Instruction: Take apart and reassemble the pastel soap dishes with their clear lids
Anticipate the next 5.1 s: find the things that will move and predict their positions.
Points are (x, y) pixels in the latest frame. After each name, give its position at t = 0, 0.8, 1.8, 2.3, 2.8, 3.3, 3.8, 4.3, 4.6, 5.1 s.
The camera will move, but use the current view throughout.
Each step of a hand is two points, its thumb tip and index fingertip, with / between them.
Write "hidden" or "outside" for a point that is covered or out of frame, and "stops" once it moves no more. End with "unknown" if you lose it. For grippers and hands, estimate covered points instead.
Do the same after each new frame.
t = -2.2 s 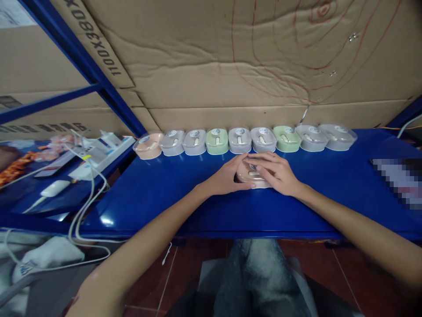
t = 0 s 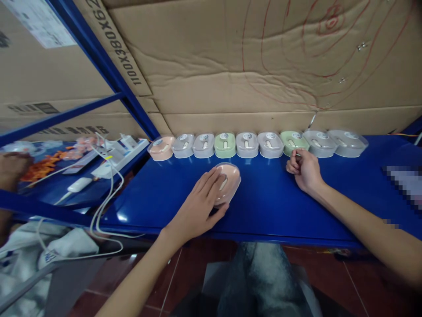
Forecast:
pink soap dish with clear lid: (225, 183) (153, 179) (149, 179) (144, 181) stops
lavender-gray soap dish body: (349, 145) (349, 145) (346, 144) (354, 150) (355, 167) (265, 183) (262, 175) (261, 174) stops
clear lid with round sticker: (350, 139) (350, 139) (347, 137) (356, 143) (356, 161) (267, 178) (262, 170) (261, 169) (260, 168) (262, 164)
left hand: (227, 204)/(232, 176) (152, 190)/(152, 169) (162, 186)/(154, 167) (230, 164)/(233, 156) (243, 157)/(234, 166) (262, 197)/(269, 159) (258, 194)/(263, 156) (257, 194)/(261, 155) (255, 191)/(259, 155) (256, 194)/(255, 147)
right hand: (292, 147)/(298, 155) (290, 151)/(295, 156) (339, 129)/(343, 125) (347, 144)/(371, 140) (339, 165)/(364, 153) (275, 199)/(256, 169) (262, 191)/(253, 161) (258, 191)/(255, 159) (256, 189)/(255, 158) (260, 179)/(257, 156)

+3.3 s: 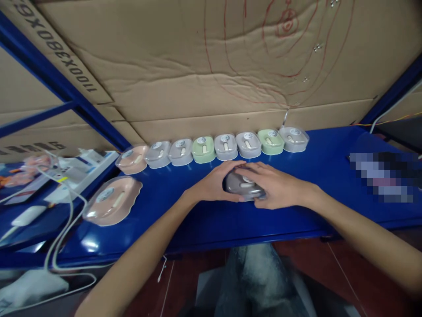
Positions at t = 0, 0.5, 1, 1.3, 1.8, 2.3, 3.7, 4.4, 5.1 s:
lavender-gray soap dish body: (243, 185) (240, 177) (239, 176) (237, 175) (238, 174) (236, 172) (233, 176) (238, 179) (239, 180)
clear lid with round sticker: (245, 180) (240, 172) (239, 171) (238, 170) (239, 166) (243, 154) (233, 171) (237, 174) (246, 161)
left hand: (243, 199)/(247, 160) (240, 196)/(241, 157) (239, 196)/(240, 156) (237, 194)/(238, 156) (238, 197)/(233, 149) (238, 194)/(227, 145) (244, 182)/(240, 160) (239, 197)/(244, 164) (241, 199)/(236, 151)
right hand: (257, 199)/(234, 172) (243, 193)/(231, 163) (240, 193)/(234, 161) (238, 191)/(234, 160) (240, 181)/(235, 158) (247, 162)/(241, 151) (241, 171)/(255, 177) (239, 195)/(233, 166) (246, 173)/(242, 155)

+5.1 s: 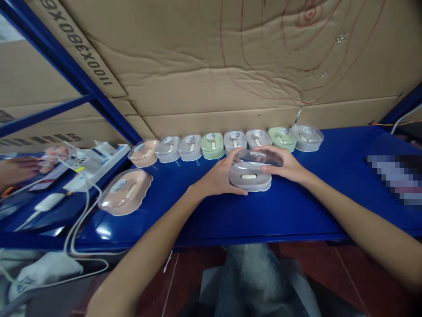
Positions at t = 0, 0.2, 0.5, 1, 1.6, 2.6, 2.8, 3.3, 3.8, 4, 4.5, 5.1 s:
lavender-gray soap dish body: (250, 178) (250, 177) (250, 177) (251, 176) (250, 177) (249, 177) (250, 177) (251, 174) (251, 172) (252, 162) (261, 148) (253, 160)
clear lid with round sticker: (258, 158) (276, 156) (301, 164) stops
cream soap dish base: (249, 177) (250, 177) (249, 177) (249, 176) (249, 177) (249, 177) (249, 177) (255, 188) (254, 186) (250, 180) stops
left hand: (250, 197)/(247, 149) (250, 197)/(248, 154) (250, 195)/(251, 161) (250, 195)/(252, 163) (250, 195)/(252, 162) (247, 194)/(250, 162) (247, 194)/(250, 162) (247, 195)/(247, 157) (248, 194)/(242, 149) (247, 192)/(241, 149) (245, 198)/(243, 171) (247, 198)/(245, 162)
right hand: (257, 171)/(252, 152) (275, 169)/(269, 149) (298, 176)/(294, 152) (296, 177)/(288, 155) (296, 174)/(288, 149) (249, 195)/(241, 157) (250, 194)/(242, 155) (251, 189)/(245, 157) (250, 176)/(248, 160) (255, 163)/(251, 157) (279, 136)/(260, 141) (259, 160)/(253, 155)

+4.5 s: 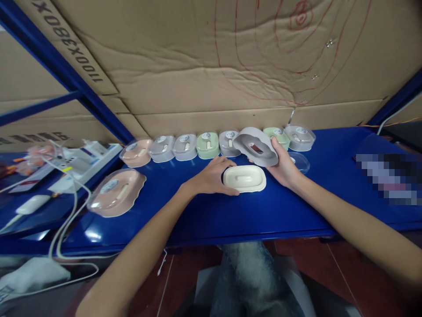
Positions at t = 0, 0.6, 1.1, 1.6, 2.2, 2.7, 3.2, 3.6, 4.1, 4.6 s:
lavender-gray soap dish body: (255, 147) (247, 159) (244, 172) (244, 176) (244, 177) (243, 178) (243, 178) (244, 180) (243, 181) (244, 175)
cream soap dish base: (245, 179) (244, 179) (247, 188) (243, 178) stops
left hand: (239, 197)/(238, 171) (241, 197)/(240, 162) (238, 193)/(238, 159) (239, 195)/(240, 165) (240, 197)/(241, 169) (241, 197)/(243, 168) (242, 198)/(242, 169) (243, 197)/(244, 168) (243, 198)/(244, 168) (245, 192)/(244, 162)
right hand: (273, 136)/(254, 140) (254, 159)/(248, 155) (245, 186)/(239, 161) (246, 192)/(237, 165) (247, 195)/(236, 164) (245, 196)/(235, 165) (243, 198)/(233, 162) (241, 198)/(233, 165) (240, 197)/(233, 165) (240, 189)/(235, 167)

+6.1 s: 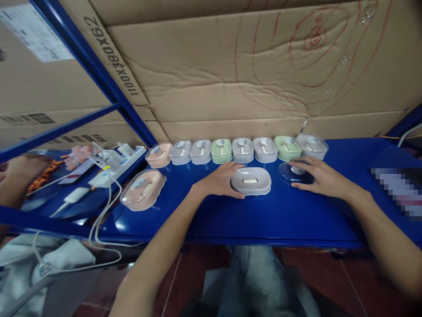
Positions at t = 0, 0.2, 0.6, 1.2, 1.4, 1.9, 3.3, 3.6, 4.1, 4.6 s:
clear lid with round sticker: (295, 173) (294, 176) (293, 176) (262, 165) (254, 172) (252, 177) stops
left hand: (246, 200)/(249, 170) (243, 201)/(247, 172) (244, 199)/(246, 173) (244, 199)/(248, 162) (245, 197)/(247, 156) (248, 197)/(250, 155) (248, 196)/(250, 164) (250, 199)/(253, 163) (253, 199)/(257, 164) (254, 198)/(257, 167)
right hand: (291, 184)/(285, 163) (291, 187)/(283, 164) (290, 188)/(282, 165) (258, 179)/(252, 153) (250, 186)/(245, 160) (250, 192)/(244, 167) (250, 192)/(244, 169) (250, 193)/(244, 169) (251, 194)/(244, 169) (252, 197)/(244, 169)

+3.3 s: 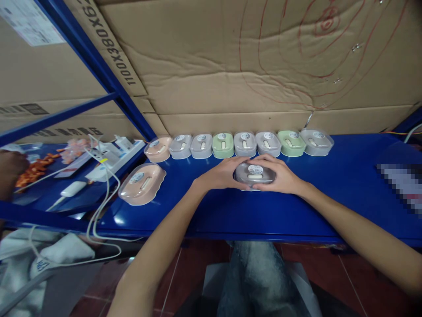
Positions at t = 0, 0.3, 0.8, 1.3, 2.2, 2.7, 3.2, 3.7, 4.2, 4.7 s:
lavender-gray soap dish body: (255, 176) (255, 176) (256, 177) (256, 177) (256, 176) (256, 176) (256, 177) (259, 177) (210, 183) (175, 183)
clear lid with round sticker: (255, 172) (255, 172) (256, 172) (256, 173) (256, 172) (256, 172) (256, 172) (258, 172) (210, 178) (174, 179)
left hand: (251, 191)/(253, 159) (253, 194)/(256, 158) (256, 194)/(260, 159) (257, 193)/(260, 162) (257, 194)/(258, 163) (257, 194)/(257, 162) (257, 194)/(258, 160) (252, 191)/(261, 169) (209, 200)/(215, 178) (179, 197)/(177, 176)
right hand: (253, 187)/(247, 164) (253, 189)/(247, 164) (254, 190)/(247, 163) (255, 192)/(246, 163) (256, 192)/(245, 163) (255, 193)/(245, 163) (256, 175)/(246, 163) (262, 160)/(256, 156) (264, 157)/(254, 157) (262, 159)/(253, 161)

